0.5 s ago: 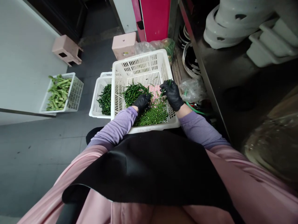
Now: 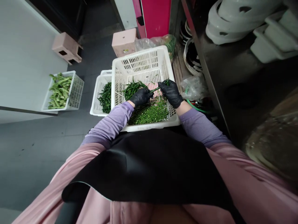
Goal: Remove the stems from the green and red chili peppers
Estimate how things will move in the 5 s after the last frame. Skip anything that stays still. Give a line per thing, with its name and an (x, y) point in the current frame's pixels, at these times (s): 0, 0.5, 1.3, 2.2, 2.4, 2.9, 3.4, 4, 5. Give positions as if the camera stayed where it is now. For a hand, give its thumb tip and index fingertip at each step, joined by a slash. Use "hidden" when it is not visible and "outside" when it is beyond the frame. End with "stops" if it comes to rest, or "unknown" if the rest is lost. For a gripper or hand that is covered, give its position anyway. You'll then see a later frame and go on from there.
bunch of green chili peppers: (166, 85) (165, 95) (162, 93) (158, 95) (160, 93) (160, 97) (165, 89) (164, 88) (160, 95)
left hand: (153, 94)/(152, 99) (146, 103)/(148, 97) (154, 106)/(155, 105) (157, 85)/(157, 91) (160, 95)/(155, 100) unknown
right hand: (154, 81)/(162, 87) (156, 77)/(163, 86) (153, 85)/(159, 90) (149, 93)/(152, 91) (152, 88)/(159, 90) (150, 95)/(156, 94) (159, 81)/(162, 85) (157, 83)/(160, 83) (152, 89)/(155, 91)

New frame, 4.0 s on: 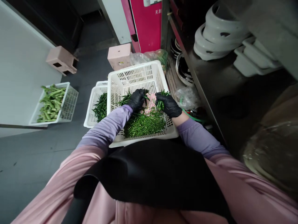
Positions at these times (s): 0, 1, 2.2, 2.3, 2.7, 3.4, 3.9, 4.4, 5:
bunch of green chili peppers: (161, 100) (157, 107) (162, 99) (157, 105) (158, 105) (160, 102) (157, 105) (160, 102) (155, 108)
right hand: (153, 96)/(156, 96) (149, 101)/(152, 103) (152, 103)/(155, 101) (150, 109)/(152, 104) (148, 105)/(151, 104) (152, 98)/(155, 99) (150, 107)/(151, 102) (153, 98)/(156, 98) (148, 108)/(148, 104)

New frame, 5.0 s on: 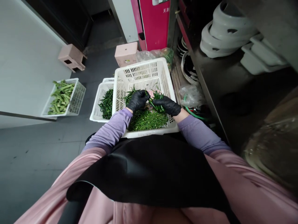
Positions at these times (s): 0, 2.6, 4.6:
bunch of green chili peppers: (158, 102) (162, 95) (162, 97)
left hand: (151, 97)/(148, 98) (142, 97)/(141, 98) (158, 97)/(157, 94)
right hand: (151, 102)/(152, 99) (154, 100)/(156, 97) (154, 97)/(152, 93)

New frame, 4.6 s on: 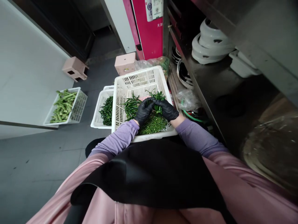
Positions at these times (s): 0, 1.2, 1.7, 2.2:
left hand: (155, 102)/(154, 99) (153, 105)/(151, 102) (154, 108)/(152, 106) (155, 110)/(152, 99)

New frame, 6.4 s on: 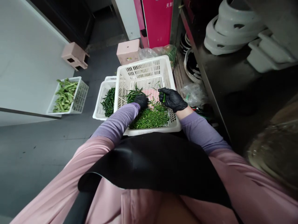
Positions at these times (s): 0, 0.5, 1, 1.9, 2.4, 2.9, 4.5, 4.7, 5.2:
right hand: (159, 87)/(161, 89) (157, 88)/(164, 91) (158, 89)/(163, 90) (149, 94)/(156, 98) (161, 84)/(165, 89) (157, 90)/(162, 92) (150, 95)/(156, 98) (155, 87)/(163, 94) (163, 81)/(169, 88)

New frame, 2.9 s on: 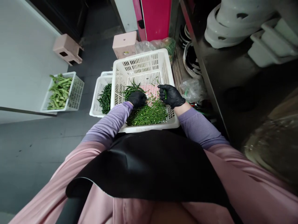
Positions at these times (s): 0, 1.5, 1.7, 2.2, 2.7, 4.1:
bunch of green chili peppers: (165, 94) (156, 94) (161, 94) (166, 92) (160, 90) (158, 87)
left hand: (147, 97)/(143, 97) (157, 88)/(156, 95) (156, 96)/(152, 101) (144, 102)/(144, 101) (145, 93)/(144, 94) (154, 98)/(153, 102)
right hand: (155, 86)/(160, 88) (148, 91)/(154, 94) (153, 82)/(161, 90) (162, 76)/(167, 83) (150, 91)/(155, 91) (150, 89)/(156, 91)

